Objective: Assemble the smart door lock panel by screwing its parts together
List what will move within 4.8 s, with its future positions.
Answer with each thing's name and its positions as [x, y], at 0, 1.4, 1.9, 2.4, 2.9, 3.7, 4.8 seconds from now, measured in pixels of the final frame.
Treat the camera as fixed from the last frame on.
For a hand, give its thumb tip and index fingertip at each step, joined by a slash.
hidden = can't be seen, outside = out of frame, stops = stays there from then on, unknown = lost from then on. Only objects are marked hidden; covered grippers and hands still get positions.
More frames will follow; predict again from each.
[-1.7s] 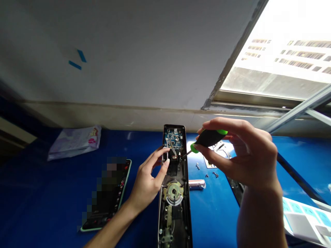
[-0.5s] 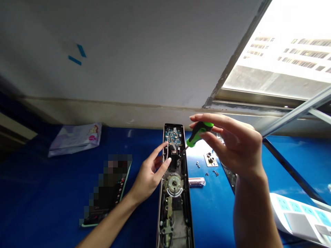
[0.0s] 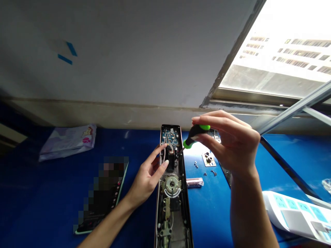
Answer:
green and black screwdriver: [193, 136] [196, 134] [195, 135] [196, 135] [195, 133] [194, 136] [200, 138]
left hand: [168, 161]/[167, 145] [168, 162]/[168, 148] [168, 162]/[168, 148] [168, 162]/[167, 147] [168, 162]/[167, 147] [168, 162]/[167, 148] [166, 161]/[168, 152]
right hand: [193, 138]/[194, 118] [196, 130]/[198, 112] [193, 135]/[196, 116] [196, 132]/[198, 113] [199, 130]/[195, 112] [192, 138]/[193, 119] [187, 133]/[197, 135]

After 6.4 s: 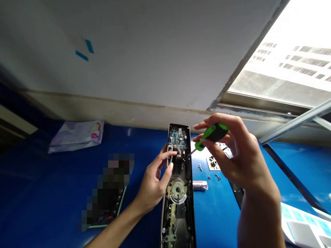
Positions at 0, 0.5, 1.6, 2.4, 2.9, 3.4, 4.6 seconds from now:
green and black screwdriver: [208, 138] [207, 145] [213, 149] [242, 146] [217, 144] [233, 139] [248, 139]
small black screw: hidden hidden hidden [208, 168] [208, 168] [214, 162] [186, 170]
left hand: [172, 164]/[176, 154] [171, 163]/[173, 152] [171, 165]/[174, 156] [187, 171]/[201, 166] [199, 171]/[207, 170] [190, 168]/[200, 165] [176, 170]/[180, 171]
right hand: [204, 143]/[203, 126] [201, 152]/[202, 139] [202, 155]/[205, 144] [230, 150]/[237, 142] [210, 146]/[213, 141] [224, 140]/[227, 129] [235, 133]/[260, 118]

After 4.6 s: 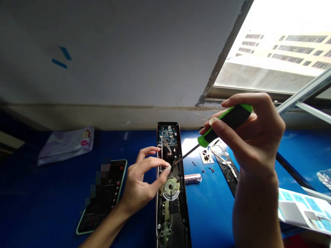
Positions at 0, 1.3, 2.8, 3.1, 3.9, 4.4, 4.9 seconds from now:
green and black screwdriver: [217, 130] [202, 133] [198, 122] [194, 124] [190, 127] stops
small black screw: [172, 165] [166, 171] [176, 144] [174, 144] hidden hidden hidden
left hand: [166, 167]/[169, 168] [172, 169]/[164, 176] [166, 165]/[170, 147] stops
right hand: [208, 125]/[224, 108] [191, 135]/[202, 114] [192, 133]/[196, 105] [189, 132]/[190, 108] [187, 129]/[188, 110] [189, 127]/[192, 106] [194, 125]/[191, 108]

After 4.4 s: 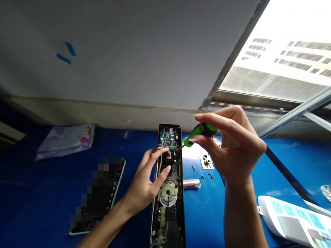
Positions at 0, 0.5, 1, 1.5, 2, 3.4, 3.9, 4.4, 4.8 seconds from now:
green and black screwdriver: [195, 135] [196, 135] [196, 134] [196, 135] [197, 133] [191, 138] [196, 134] [210, 144] [204, 143]
left hand: [166, 167]/[168, 150] [165, 166]/[168, 150] [161, 164]/[166, 151] [161, 163]/[165, 150] [161, 163]/[164, 150] [161, 164]/[165, 152] [164, 165]/[167, 150] [180, 168]/[187, 161] [183, 168]/[187, 162]
right hand: [193, 135]/[198, 115] [198, 133]/[198, 117] [207, 133]/[201, 112] [211, 132]/[201, 110] [207, 133]/[203, 111] [187, 144]/[182, 123] [192, 137]/[192, 118] [203, 146]/[207, 137] [197, 144]/[200, 138]

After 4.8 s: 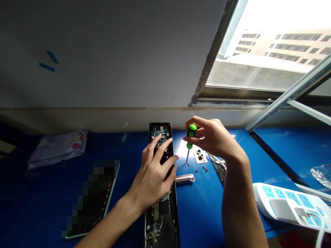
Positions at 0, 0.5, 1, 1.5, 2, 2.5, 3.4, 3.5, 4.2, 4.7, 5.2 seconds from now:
green and black screwdriver: [191, 138] [190, 136] [203, 126] [182, 129] [181, 128] [177, 128] [176, 129] [177, 130] [162, 125] [153, 135] [147, 139]
small black screw: [188, 164] [183, 160] [169, 169] [158, 166] [156, 165] [156, 163] [156, 165] [155, 165] [143, 161] hidden hidden
left hand: [173, 164]/[178, 157] [172, 165]/[178, 158] [160, 174]/[159, 160] [159, 170]/[160, 165] [156, 166]/[158, 165] [156, 165]/[158, 159] [154, 166]/[157, 160] [154, 167]/[156, 161] [152, 164]/[152, 154] [155, 167]/[156, 156] [150, 166]/[154, 157]
right hand: [185, 139]/[187, 133] [185, 138]/[186, 130] [199, 116]/[211, 105] [178, 119]/[189, 109] [179, 119]/[188, 108] [173, 123]/[186, 107] [171, 119]/[180, 108] [172, 117]/[182, 109] [159, 132]/[166, 98] [157, 146]/[149, 111] [149, 148]/[136, 119]

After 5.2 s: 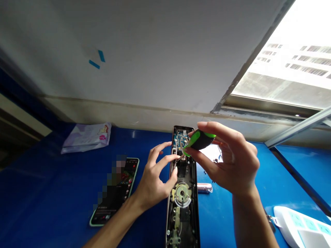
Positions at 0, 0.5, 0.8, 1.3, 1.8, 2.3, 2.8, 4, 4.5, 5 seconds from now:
green and black screwdriver: [195, 143] [194, 146] [199, 155] [199, 150] [196, 142] [193, 141] [197, 140] [198, 144] [196, 143] [196, 141]
left hand: [173, 167]/[179, 159] [172, 166]/[178, 151] [174, 167]/[178, 150] [176, 168]/[180, 151] stops
right hand: [189, 151]/[199, 123] [198, 153]/[194, 126] [196, 156]/[197, 136] [202, 150]/[201, 129] [205, 138]/[196, 119] [198, 142]/[193, 125] [193, 139]/[194, 126] [193, 147]/[195, 129] [194, 143]/[193, 127] [203, 138]/[189, 121]

